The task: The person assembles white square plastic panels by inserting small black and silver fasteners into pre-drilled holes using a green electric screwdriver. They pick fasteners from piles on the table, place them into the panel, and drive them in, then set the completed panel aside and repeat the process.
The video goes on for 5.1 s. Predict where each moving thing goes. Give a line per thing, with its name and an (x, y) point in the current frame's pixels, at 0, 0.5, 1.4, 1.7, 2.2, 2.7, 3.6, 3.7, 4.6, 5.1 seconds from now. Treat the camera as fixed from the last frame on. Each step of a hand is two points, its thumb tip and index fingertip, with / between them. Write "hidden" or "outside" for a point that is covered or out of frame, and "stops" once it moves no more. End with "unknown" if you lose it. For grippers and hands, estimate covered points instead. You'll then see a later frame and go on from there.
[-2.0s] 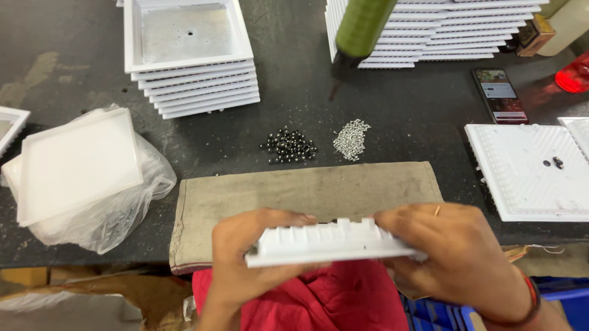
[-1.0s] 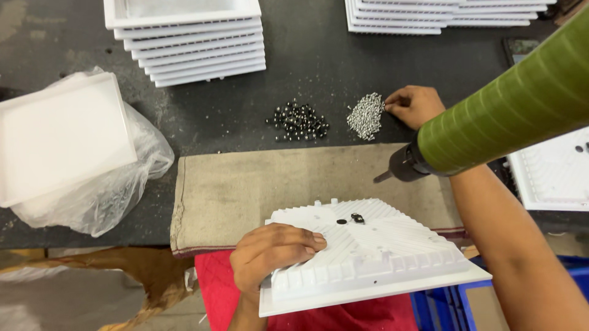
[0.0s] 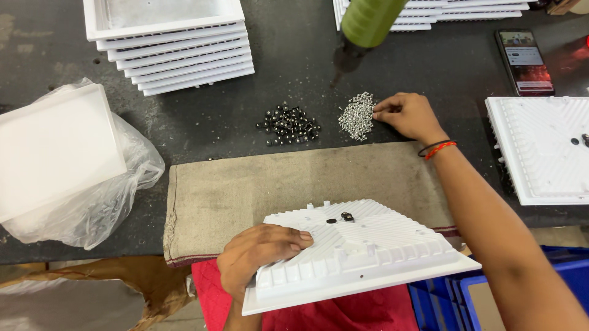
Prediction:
white square plastic panel: (354, 255) (353, 252) (352, 257) (347, 255) (332, 245) (324, 249) (330, 239) (331, 234) (331, 210) (329, 212)
green electric screwdriver: (370, 20) (370, 20) (370, 20) (370, 20) (370, 20) (370, 20) (370, 20) (370, 20) (528, 165) (512, 184)
small silver screw: hidden hidden (410, 149) hidden hidden hidden hidden (360, 237) (362, 215) (365, 212)
left hand: (297, 259)/(293, 247) (294, 262)/(292, 243) (298, 259)/(295, 248) (298, 257)/(293, 245) (311, 257)/(294, 229) (309, 256)/(294, 234) (316, 254)/(293, 223) (320, 249)/(295, 217) (321, 228)/(294, 201) (326, 230)/(299, 199)
right hand: (378, 116)/(378, 108) (371, 116)/(372, 110) (425, 151)/(418, 142) (407, 249)/(394, 248) (390, 272)/(367, 257) (373, 275)/(354, 267) (381, 247)/(369, 242) (378, 241)/(368, 235) (546, 154)/(537, 163) (566, 163)/(564, 198)

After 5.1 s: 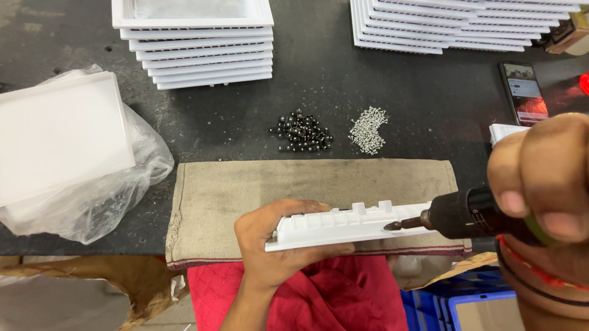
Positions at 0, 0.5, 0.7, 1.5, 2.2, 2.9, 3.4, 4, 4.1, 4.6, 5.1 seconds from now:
white square plastic panel: (361, 227) (359, 225) (361, 231) (391, 286) outside outside outside hidden hidden hidden hidden
green electric screwdriver: (525, 211) (536, 203) (558, 155) outside stops
white square plastic panel: (192, 10) (192, 10) (192, 10) (192, 10) (192, 10) (192, 10) (192, 10) (192, 10) (192, 10) outside (101, 44)
left hand: (344, 244)/(318, 210) (342, 240)/(315, 210) (341, 241)/(316, 210) (300, 275)/(295, 233) (283, 221)/(272, 212) (289, 228)/(277, 216) (295, 227)/(284, 216) (254, 136)/(253, 118) (231, 80)/(227, 60) (175, 10)/outside outside
right hand: outside (574, 201)/outside outside (445, 315)/(446, 278) outside outside (487, 184)/(479, 189) (379, 186)/(379, 184) (380, 184)/(380, 183) (380, 182)/(379, 181) (387, 182)/(384, 180)

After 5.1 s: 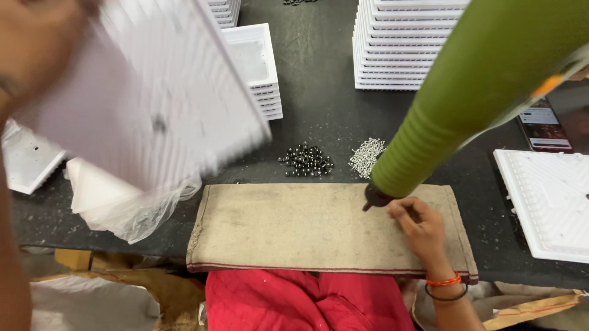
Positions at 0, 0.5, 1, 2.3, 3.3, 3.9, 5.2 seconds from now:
green electric screwdriver: (469, 83) (469, 83) (469, 83) (441, 175) (426, 172) (419, 159) (425, 164)
white square plastic panel: (152, 97) (305, 273) (320, 241) (317, 229) stops
small black clamp fastener: hidden hidden hidden (272, 149) (271, 145) (275, 147) (318, 211)
left hand: (129, 35)/(131, 20) (344, 236)/(341, 206) (327, 302)/(317, 244) (276, 152)/(276, 149) (275, 147)/(276, 143) (278, 148)/(277, 144) (313, 219)/(317, 216)
right hand: (394, 208)/(392, 207) (361, 287)/(362, 261) (362, 293)/(337, 295) (351, 168)/(365, 164) (340, 167)/(353, 161) (333, 167)/(348, 159) (350, 163)/(366, 161)

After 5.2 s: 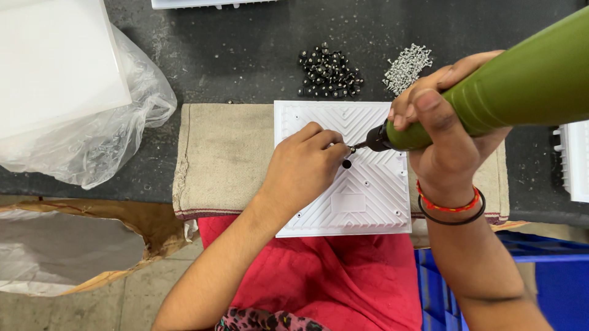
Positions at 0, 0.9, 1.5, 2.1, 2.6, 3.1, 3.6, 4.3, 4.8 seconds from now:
green electric screwdriver: (502, 92) (458, 93) (437, 100) (436, 88) (538, 76) outside stops
white square plastic panel: (342, 169) (342, 169) (340, 164) (340, 164) (345, 168) (541, 210) (335, 198) (357, 164) (357, 164)
left hand: (337, 156)/(342, 152) (339, 158)/(343, 154) (322, 146)/(324, 136) (317, 146)/(324, 132) (325, 220)/(342, 185) (278, 185)/(313, 129) (310, 133)/(287, 122) (234, 130)/(225, 127) (252, 125)/(245, 124)
right hand: (429, 89)/(451, 87) (410, 96)/(440, 88) (423, 89)/(449, 78) (411, 93)/(437, 77) (544, 48)/(547, 40) outside (448, 139)/(451, 136) (447, 143)/(446, 141) (450, 136)/(450, 137)

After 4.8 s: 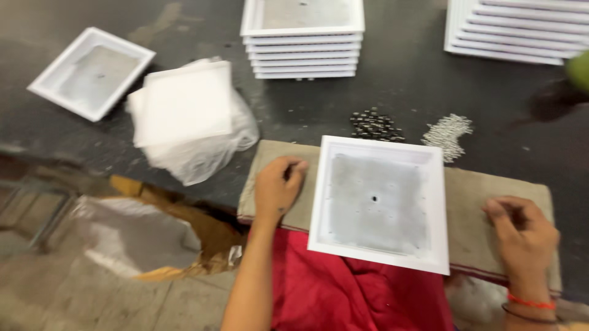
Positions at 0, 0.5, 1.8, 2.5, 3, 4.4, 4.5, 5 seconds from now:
translucent white square cover sheet: (186, 104) (186, 104) (205, 117) (304, 219) (367, 269) (394, 206) (395, 204) (379, 202)
left hand: (303, 164)/(298, 163) (305, 163)/(300, 164) (229, 147)/(227, 134) (252, 260)/(231, 257) (310, 294)/(315, 285) (323, 195)/(317, 184) stops
right hand: (494, 203)/(496, 205) (497, 203)/(497, 203) (492, 203)/(492, 204) (505, 228)/(501, 228) (431, 307)/(430, 275) (451, 238)/(463, 217) (455, 238)/(466, 216) (427, 240)/(449, 211)

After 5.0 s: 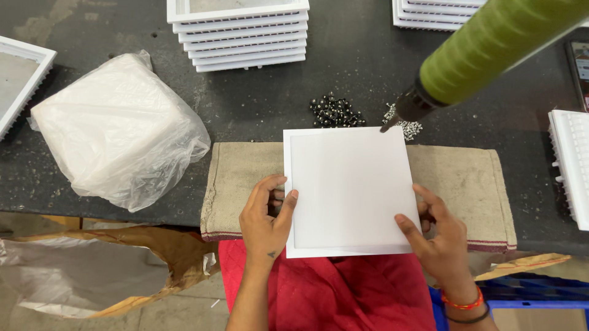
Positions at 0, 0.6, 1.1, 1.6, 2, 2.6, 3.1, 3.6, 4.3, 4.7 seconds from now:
white square plastic panel: (350, 192) (351, 191) (327, 254) (383, 205) (394, 220) (400, 246) (402, 250) (397, 246) (378, 234) (384, 229)
translucent white square cover sheet: (352, 191) (350, 191) (316, 246) hidden hidden hidden hidden hidden hidden hidden
small black clamp fastener: hidden hidden hidden hidden (352, 193) (355, 212) (355, 213) (355, 212) (355, 204) (354, 200)
left hand: (295, 194)/(286, 181) (291, 195)/(281, 179) (266, 288)/(236, 289) (350, 222)/(337, 175) (337, 230)/(319, 196) (325, 246)/(323, 232) (339, 262)/(321, 233) (337, 257)/(322, 232) (347, 251)/(330, 218) (354, 245)/(331, 208)
right hand: (399, 217)/(415, 185) (405, 199)/(418, 173) (390, 272)/(409, 234) (397, 222)/(417, 191) (424, 115)/(424, 107) (420, 119)/(422, 110) (422, 113)/(417, 108) (465, 278)/(457, 271) (416, 254)/(411, 253) (412, 239)/(407, 239)

